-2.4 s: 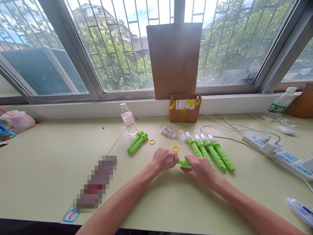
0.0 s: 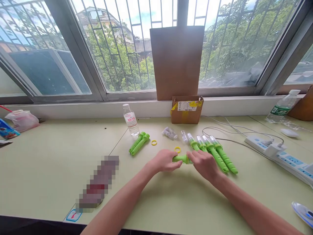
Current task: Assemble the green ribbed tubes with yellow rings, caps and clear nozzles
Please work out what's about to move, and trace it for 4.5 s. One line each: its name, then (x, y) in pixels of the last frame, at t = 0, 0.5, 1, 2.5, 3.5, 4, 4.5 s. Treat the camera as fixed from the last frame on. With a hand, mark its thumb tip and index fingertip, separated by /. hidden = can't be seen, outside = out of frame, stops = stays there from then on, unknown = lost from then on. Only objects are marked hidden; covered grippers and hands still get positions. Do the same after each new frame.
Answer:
green ribbed tube with clear nozzle: (180, 159) (180, 159) (180, 158) (181, 155) (185, 152) (187, 150) (188, 149)
left hand: (180, 162)/(173, 164) (175, 161)/(174, 163) (172, 157)/(173, 157) (186, 156)/(182, 151) (185, 152)/(184, 146) (182, 151)/(183, 147) (178, 156)/(180, 151)
right hand: (197, 156)/(191, 158) (198, 156)/(192, 158) (199, 161)/(192, 161) (187, 158)/(183, 151) (183, 163)/(183, 157) (185, 161)/(183, 161) (186, 162)/(183, 161)

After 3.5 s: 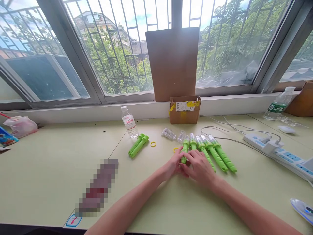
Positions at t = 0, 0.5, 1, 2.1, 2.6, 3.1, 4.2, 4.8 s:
green ribbed tube with clear nozzle: (185, 152) (187, 150) (187, 149) (189, 148) stops
yellow ring: (176, 149) (177, 149) (177, 149) (177, 152) (178, 153) (179, 155) (186, 157) (187, 157)
left hand: (185, 152)/(184, 146) (181, 151)/(182, 147) (178, 157)/(179, 151) (177, 154)/(177, 154) (175, 154)/(178, 153) (181, 154)/(181, 148) (177, 155)/(182, 148) (156, 142)/(151, 136)
right hand: (183, 163)/(183, 158) (185, 161)/(183, 162) (186, 162)/(183, 161) (189, 159)/(193, 163) (190, 159)/(193, 162) (189, 158)/(183, 152) (186, 160)/(189, 164) (186, 160)/(187, 161)

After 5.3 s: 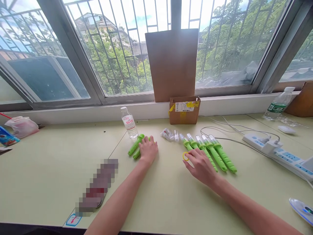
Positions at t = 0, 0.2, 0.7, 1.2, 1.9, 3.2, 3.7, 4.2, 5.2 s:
green ribbed tube: (139, 152) (145, 149) (165, 140) (171, 150) (173, 154) (174, 155) (173, 154) (173, 155) (175, 157)
left hand: (155, 142)/(151, 138) (151, 144)/(150, 137) (163, 143)/(168, 137) (174, 152)/(182, 149) (180, 158)/(187, 154) (179, 158)/(187, 153) (178, 158)/(185, 154) (178, 158)/(186, 153) (178, 157)/(185, 150)
right hand: (187, 160)/(186, 159) (187, 160)/(185, 159) (189, 156)/(186, 157) (192, 155)/(187, 153) (190, 155)/(187, 149) (190, 153)/(190, 153) (191, 155)/(189, 153) (189, 155)/(188, 153) (186, 159)/(188, 157)

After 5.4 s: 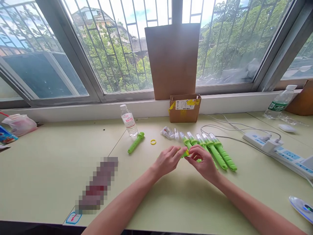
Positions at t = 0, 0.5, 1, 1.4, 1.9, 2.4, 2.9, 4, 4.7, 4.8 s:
yellow ring: (187, 152) (188, 153) (187, 153) (188, 152) (189, 153) (188, 151) (187, 151) (195, 146) (193, 147) (193, 148)
green ribbed tube: (176, 157) (177, 159) (177, 160) (178, 160) (178, 160) (177, 159) (176, 166) (182, 151) stops
left hand: (178, 156)/(186, 149) (180, 157)/(187, 150) (181, 157)/(187, 150) (182, 158)/(187, 149) (184, 159)/(189, 150) (189, 159)/(187, 148) (188, 158)/(187, 148) (180, 154)/(179, 151) stops
right hand: (187, 157)/(188, 156) (187, 157)/(189, 158) (186, 157)/(189, 156) (186, 156)/(190, 157) (187, 157)/(191, 156) (186, 158)/(190, 155) (185, 159)/(190, 154) (189, 152)/(197, 148) stops

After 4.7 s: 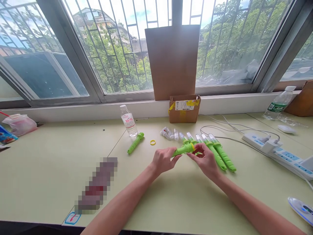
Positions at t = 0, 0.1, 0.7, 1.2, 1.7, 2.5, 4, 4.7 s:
left hand: (180, 156)/(177, 152) (180, 156)/(178, 152) (183, 153)/(179, 155) (181, 153)/(177, 158) (180, 151)/(178, 158) (182, 156)/(179, 153) (175, 157)/(175, 151) (174, 159)/(174, 153)

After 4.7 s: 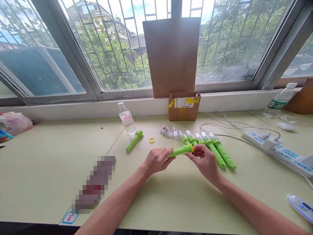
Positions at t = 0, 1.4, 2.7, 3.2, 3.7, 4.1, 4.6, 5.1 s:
left hand: (174, 158)/(173, 151) (174, 154)/(173, 154) (172, 155)/(166, 152) (172, 155)/(166, 153) (173, 156)/(166, 155) (173, 156)/(167, 155) (173, 153)/(168, 156) (172, 151)/(167, 158)

